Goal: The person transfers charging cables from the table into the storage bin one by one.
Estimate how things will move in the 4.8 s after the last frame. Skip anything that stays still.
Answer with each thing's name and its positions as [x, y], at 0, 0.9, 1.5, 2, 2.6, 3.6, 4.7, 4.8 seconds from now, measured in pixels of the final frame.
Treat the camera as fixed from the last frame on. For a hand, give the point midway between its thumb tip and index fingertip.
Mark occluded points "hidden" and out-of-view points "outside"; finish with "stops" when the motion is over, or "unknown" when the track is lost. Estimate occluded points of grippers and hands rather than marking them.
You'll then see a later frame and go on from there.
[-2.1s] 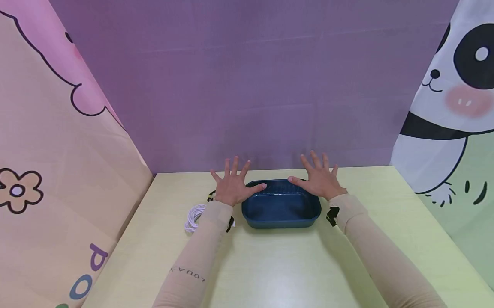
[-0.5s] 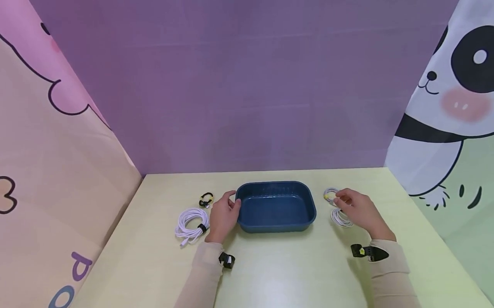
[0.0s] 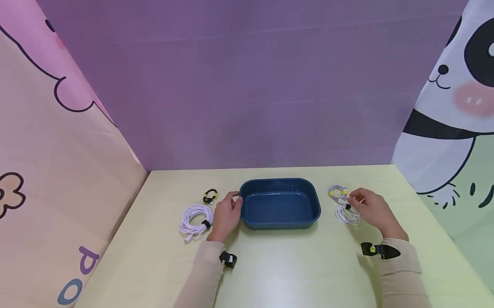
right hand: [339, 197] [342, 205] [342, 206] [341, 208] [340, 209] [339, 207] stops

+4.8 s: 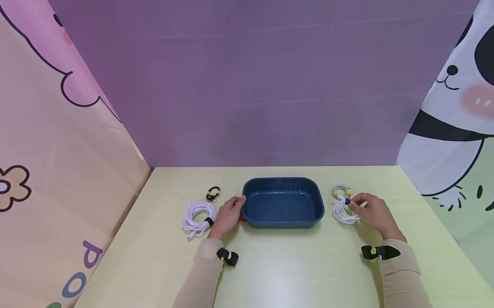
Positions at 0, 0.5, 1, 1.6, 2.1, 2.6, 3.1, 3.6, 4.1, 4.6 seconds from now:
white coiled cable with black strap: [345, 210] [344, 207] [343, 206] [342, 203] [342, 200] [342, 198] [339, 198] [335, 198] [332, 198] [331, 196]
right hand: [340, 204] [340, 202] [339, 200] [339, 195] [340, 193] [339, 192] [337, 192] [332, 191] stops

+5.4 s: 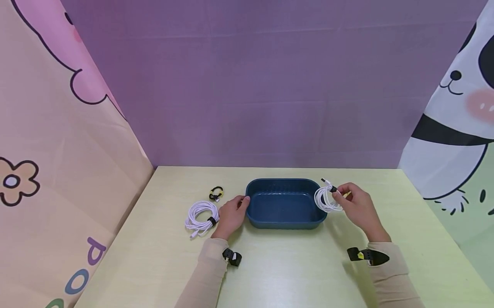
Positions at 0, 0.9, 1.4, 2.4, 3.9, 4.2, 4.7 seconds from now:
white coiled cable with black strap: [327, 198] [320, 198] [316, 198] [309, 198] [304, 207] stops
right hand: [326, 191] [318, 193] [315, 192] [307, 192] [298, 199] stops

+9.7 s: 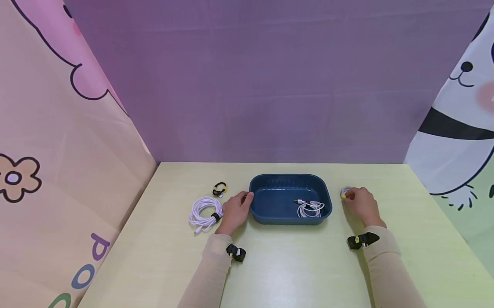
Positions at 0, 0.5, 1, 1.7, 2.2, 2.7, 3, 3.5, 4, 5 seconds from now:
small grey coiled cable with yellow tie: [347, 193] [347, 194] [347, 194] [345, 193] [344, 190] [341, 186] [342, 185] [341, 183] [342, 181] [339, 180]
right hand: [336, 198] [336, 199] [336, 200] [336, 197] [334, 196] [332, 191] [332, 191] [331, 189] [331, 188] [329, 185]

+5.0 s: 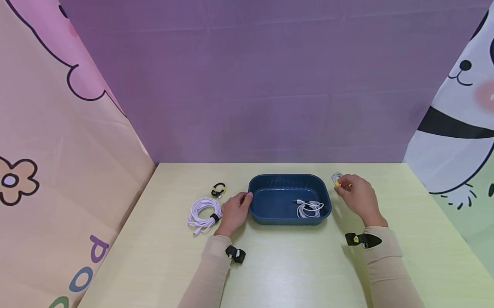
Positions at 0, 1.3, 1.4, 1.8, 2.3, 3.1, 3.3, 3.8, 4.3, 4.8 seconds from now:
small grey coiled cable with yellow tie: [338, 180] [327, 179] [326, 179] [324, 179] [322, 179] [317, 181] [316, 181] [313, 182] [311, 183] [309, 185]
right hand: [328, 185] [318, 185] [318, 186] [315, 186] [313, 187] [309, 188] [308, 189] [307, 191] stops

